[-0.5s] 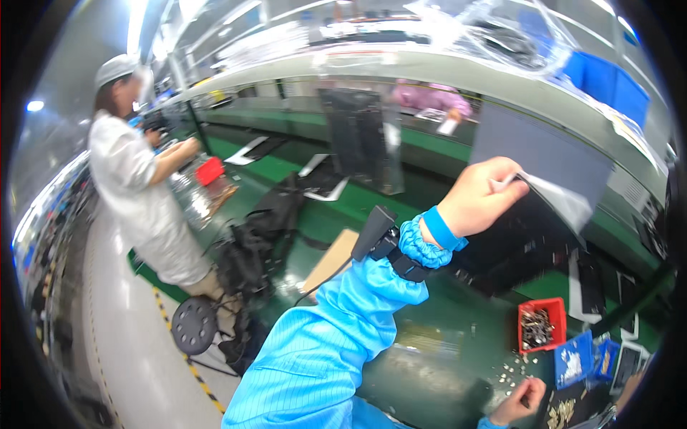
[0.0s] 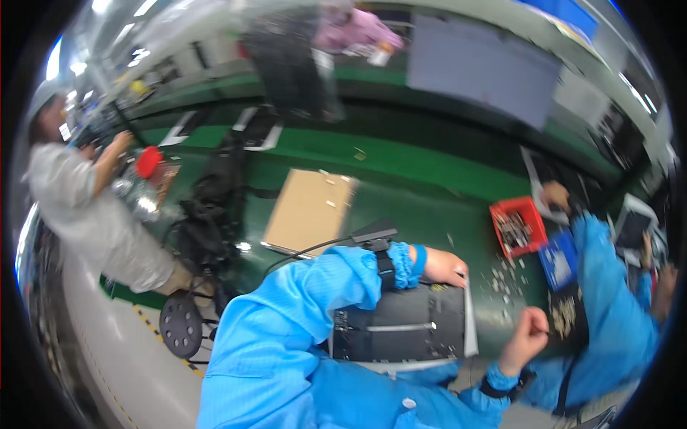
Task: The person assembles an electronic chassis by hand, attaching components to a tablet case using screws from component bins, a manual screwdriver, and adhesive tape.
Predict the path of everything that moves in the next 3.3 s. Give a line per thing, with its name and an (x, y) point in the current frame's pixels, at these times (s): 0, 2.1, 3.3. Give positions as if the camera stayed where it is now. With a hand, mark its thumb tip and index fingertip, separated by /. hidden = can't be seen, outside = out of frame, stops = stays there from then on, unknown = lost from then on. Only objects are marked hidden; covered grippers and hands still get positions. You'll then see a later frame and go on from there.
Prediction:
black tablet case with white liner sheet: (399, 322) (413, 333) (413, 333)
black tweezers: (542, 331) (480, 287) (467, 280)
right hand: (523, 315)/(524, 314) (465, 296)/(467, 297) (448, 280)/(456, 275)

